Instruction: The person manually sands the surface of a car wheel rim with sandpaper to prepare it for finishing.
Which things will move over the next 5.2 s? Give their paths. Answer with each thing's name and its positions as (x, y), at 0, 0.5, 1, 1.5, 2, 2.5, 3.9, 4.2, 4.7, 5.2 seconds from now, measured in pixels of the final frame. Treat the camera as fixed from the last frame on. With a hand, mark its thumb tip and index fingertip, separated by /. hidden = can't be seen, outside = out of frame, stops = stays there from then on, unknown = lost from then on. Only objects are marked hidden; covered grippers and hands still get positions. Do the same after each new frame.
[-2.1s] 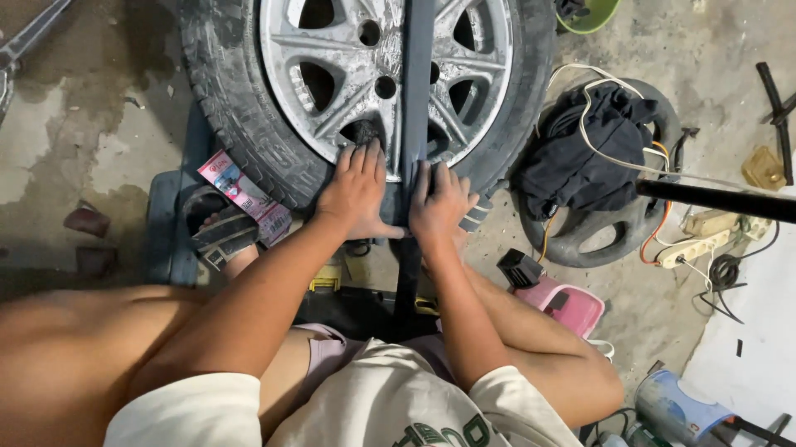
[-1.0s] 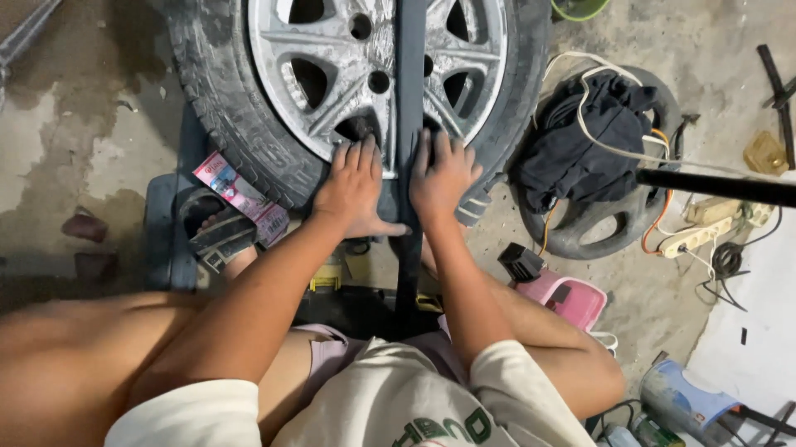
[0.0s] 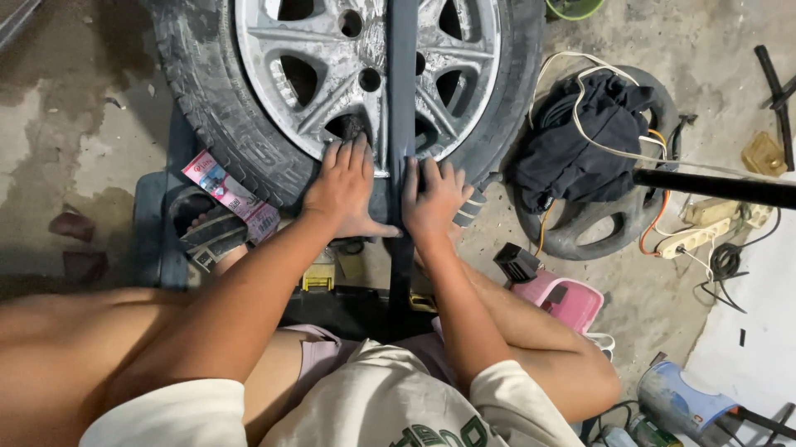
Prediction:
dark sandpaper block: (405, 183) (404, 156) (409, 135) (407, 140) (405, 163) (407, 179) (401, 185) (405, 156) (400, 185) (401, 178)
right hand: (408, 153)/(418, 173) (411, 131)/(419, 152) (414, 116)/(422, 134) (412, 119)/(420, 139) (409, 137)/(418, 155) (409, 148)/(419, 170) (407, 155)/(415, 176) (410, 132)/(417, 149) (404, 151)/(413, 171) (408, 148)/(416, 166)

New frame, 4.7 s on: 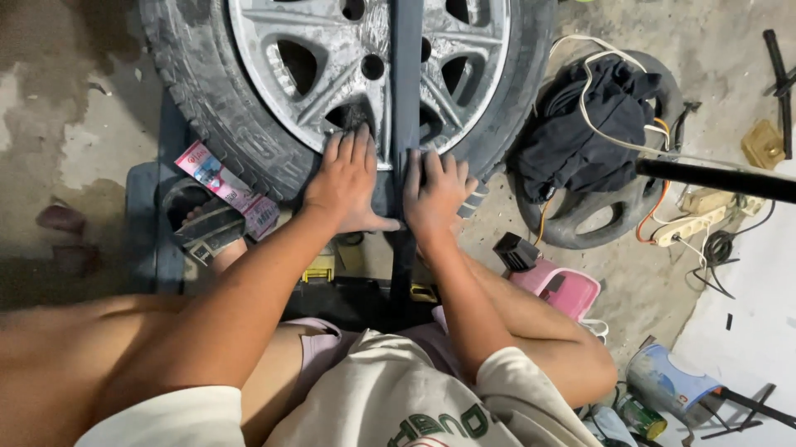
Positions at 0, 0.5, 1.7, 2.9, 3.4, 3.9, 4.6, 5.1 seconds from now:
dark sandpaper block: (407, 178) (408, 170) (408, 177) (411, 147) (412, 177) (411, 172) (405, 169) (409, 176)
right hand: (412, 142)/(421, 163) (416, 139)/(424, 158) (412, 144)/(421, 167) (418, 122)/(426, 144) (413, 138)/(424, 161) (415, 138)/(424, 157) (412, 134)/(421, 153) (411, 147)/(422, 169)

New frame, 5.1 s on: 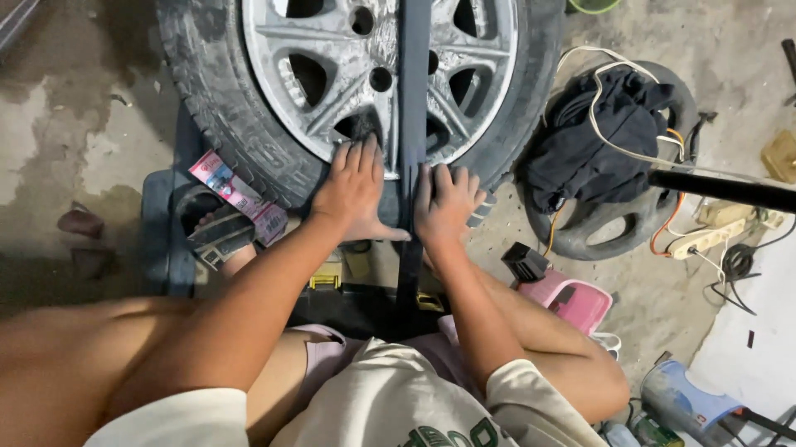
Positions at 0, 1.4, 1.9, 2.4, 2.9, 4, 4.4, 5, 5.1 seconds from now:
dark sandpaper block: (417, 190) (415, 160) (413, 133) (415, 135) (469, 108) (447, 204) (436, 161) (438, 139) (436, 148)
left hand: (403, 236)/(377, 150) (401, 233)/(377, 145) (399, 236)/(376, 148) (401, 238)/(376, 148) (403, 234)/(373, 144) (390, 165)/(376, 129) (381, 163)/(401, 128) (384, 158)/(410, 124) (386, 157)/(411, 120)
right hand: (419, 162)/(430, 183) (421, 137)/(431, 159) (422, 114)/(430, 135) (420, 115)/(429, 136) (496, 83)/(491, 100) (443, 186)/(447, 188) (418, 149)/(443, 159) (421, 129)/(445, 144) (418, 143)/(443, 158)

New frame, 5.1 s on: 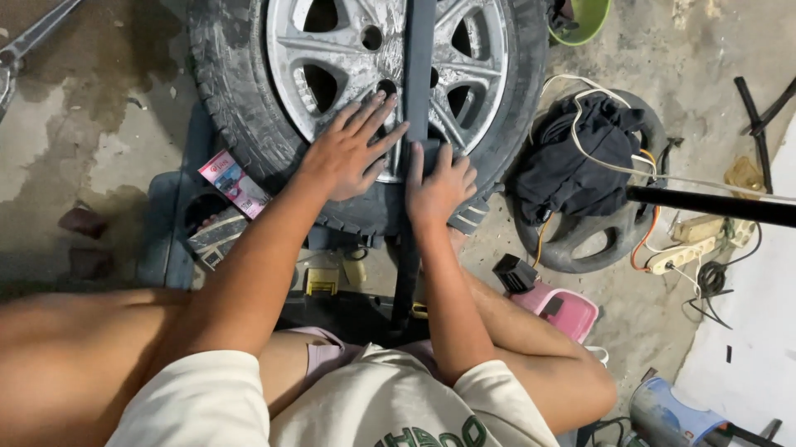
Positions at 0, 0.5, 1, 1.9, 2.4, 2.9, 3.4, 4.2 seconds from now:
dark sandpaper block: (429, 156) (428, 180) (427, 190) (428, 188) (422, 151) (424, 141) (428, 139) (422, 162)
left hand: (383, 163)/(407, 129) (388, 164)/(409, 126) (389, 160)/(409, 120) (388, 163)/(408, 121) (387, 164)/(407, 121) (382, 165)/(401, 116) stops
right hand: (412, 152)/(435, 166) (410, 165)/(434, 177) (406, 177)/(431, 188) (408, 174)/(432, 184) (405, 149)/(430, 154) (405, 142)/(430, 140) (410, 139)/(435, 135) (407, 157)/(431, 158)

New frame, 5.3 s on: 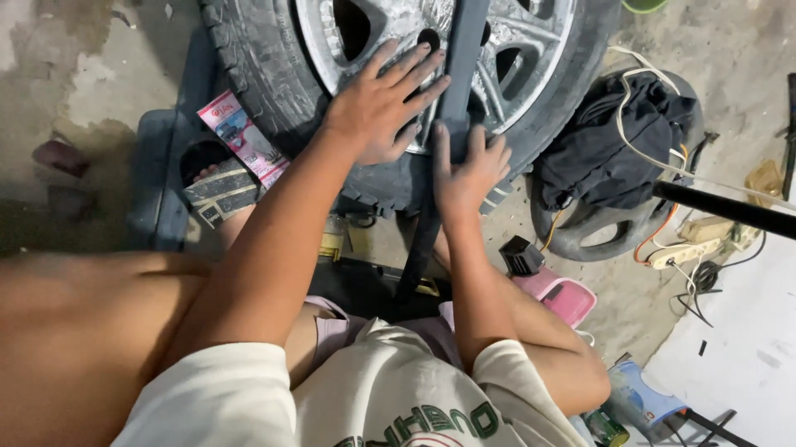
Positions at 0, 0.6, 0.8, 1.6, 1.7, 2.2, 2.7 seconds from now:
dark sandpaper block: (456, 139) (440, 203) (462, 128) (457, 145) (465, 124) (460, 137) (464, 165)
right hand: (437, 132)/(465, 135) (426, 186)/(449, 194) (442, 126)/(464, 132) (443, 135)/(463, 143) (447, 116)/(468, 124) (445, 126)/(465, 137) (447, 146)/(464, 158)

